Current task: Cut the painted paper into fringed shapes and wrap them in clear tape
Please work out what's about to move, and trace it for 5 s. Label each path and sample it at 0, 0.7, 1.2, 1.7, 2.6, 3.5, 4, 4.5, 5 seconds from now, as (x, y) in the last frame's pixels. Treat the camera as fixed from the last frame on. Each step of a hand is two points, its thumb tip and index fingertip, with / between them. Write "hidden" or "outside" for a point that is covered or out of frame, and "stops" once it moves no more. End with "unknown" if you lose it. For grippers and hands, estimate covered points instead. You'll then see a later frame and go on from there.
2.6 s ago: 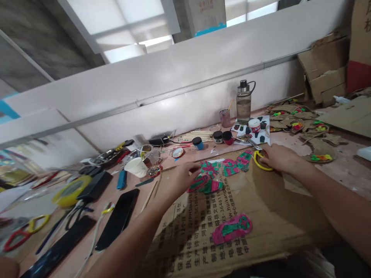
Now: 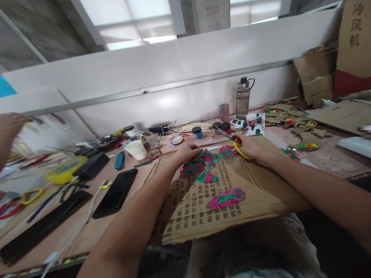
yellow and red handled scissors: (235, 142) (240, 138) (245, 135) (250, 131) (246, 132) (243, 136) stops
large fringed pink and green cutout: (200, 167) (210, 164) (219, 154) (224, 153) (221, 149) stops
small triangular pink and green cutout: (228, 152) (228, 152) (238, 151) (242, 149) stops
left hand: (204, 152)/(199, 154) (226, 148)/(223, 144) (229, 134)/(219, 135) (235, 140)/(229, 138) (227, 135)/(222, 131) (225, 134)/(222, 129) (225, 133)/(220, 130) stops

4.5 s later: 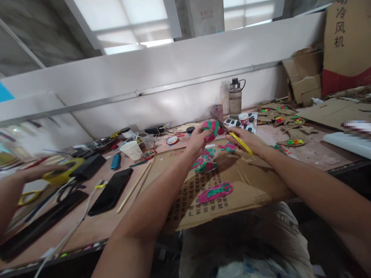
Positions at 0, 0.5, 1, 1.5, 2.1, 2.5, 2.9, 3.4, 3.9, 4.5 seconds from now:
yellow and red handled scissors: (231, 134) (233, 137) (233, 138) (233, 132) (231, 140) (231, 143) (230, 144) (230, 136) stops
large fringed pink and green cutout: (208, 146) (209, 146) (209, 147) (212, 154) (201, 160) stops
left hand: (215, 131)/(212, 128) (215, 132)/(210, 129) (215, 133)/(211, 132) (226, 141)/(222, 140) (214, 130)/(212, 127) (215, 138)/(214, 139) (214, 134)/(214, 136) (282, 188)/(282, 190) (293, 256)/(279, 253) (295, 257)/(284, 252)
right hand: (223, 138)/(225, 139) (225, 140)/(227, 139) (227, 139)/(229, 134) (232, 135)/(232, 129) (232, 142)/(229, 135) (229, 147)/(226, 137) (230, 146)/(226, 138) (233, 141)/(230, 133) stops

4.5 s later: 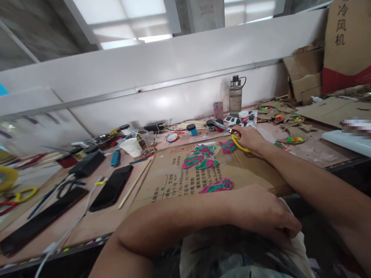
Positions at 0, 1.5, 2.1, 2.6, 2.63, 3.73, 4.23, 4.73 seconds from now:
yellow and red handled scissors: (232, 134) (232, 134) (234, 135) (244, 122) (244, 121) (239, 127) (237, 129) (236, 130)
large fringed pink and green cutout: (201, 158) (205, 158) (193, 143) (210, 130) (212, 130) (203, 129) (199, 125) (202, 123)
left hand: (294, 248)/(283, 244) (197, 165)/(194, 152) (187, 144)/(181, 143) (204, 134)/(198, 132) (206, 134)/(200, 131) (199, 126)/(196, 127) (193, 124)/(190, 126) (198, 124)/(192, 125)
right hand: (233, 137)/(231, 130) (234, 137)/(231, 131) (227, 136)/(228, 131) (231, 121)/(237, 120) (231, 122)/(238, 119) (229, 126)/(231, 132) (228, 131)/(228, 131) (227, 130)/(231, 133)

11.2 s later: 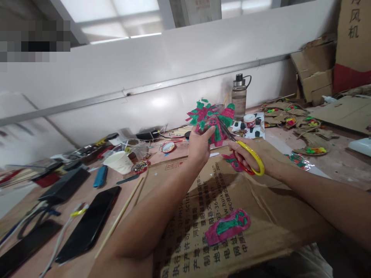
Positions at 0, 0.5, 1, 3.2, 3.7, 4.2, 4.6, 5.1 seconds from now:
yellow and red handled scissors: hidden (241, 147) (240, 146) (240, 142) (241, 142) (242, 141) (244, 143) (250, 147)
large fringed pink and green cutout: (212, 121) (212, 121) (211, 121) (217, 124) (219, 125) (219, 124) (221, 125) (228, 123)
left hand: (217, 126)/(205, 122) (209, 121)/(203, 124) (202, 122)/(196, 122) (215, 129)/(208, 126) (218, 129)/(210, 127) (214, 123)/(208, 124) (208, 124)/(201, 125) (216, 129)/(203, 131)

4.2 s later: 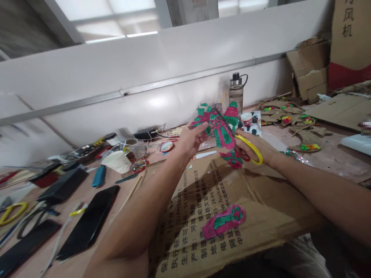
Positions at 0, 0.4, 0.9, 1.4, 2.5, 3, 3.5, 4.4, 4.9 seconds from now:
yellow and red handled scissors: (238, 139) (240, 140) (245, 144) (245, 142) (242, 144) (244, 144) (243, 144) (245, 151) (248, 136)
large fringed pink and green cutout: (216, 123) (217, 123) (224, 121) (226, 119) (228, 122) (229, 123) (229, 125) (217, 142) (213, 178)
left hand: (210, 122)/(205, 122) (205, 122)/(198, 124) (212, 127)/(200, 129) (215, 128)/(203, 129) (222, 133)/(211, 132) (223, 134)/(213, 132) (223, 136)/(214, 131) (208, 146)/(199, 145) (200, 156)/(193, 160)
right hand: (231, 142)/(239, 146) (228, 142)/(236, 144) (231, 139)/(242, 150) (229, 137)/(240, 149) (226, 136)/(238, 147) (228, 135)/(241, 148) (229, 136)/(239, 146) (229, 142)/(240, 150) (236, 135)/(244, 137)

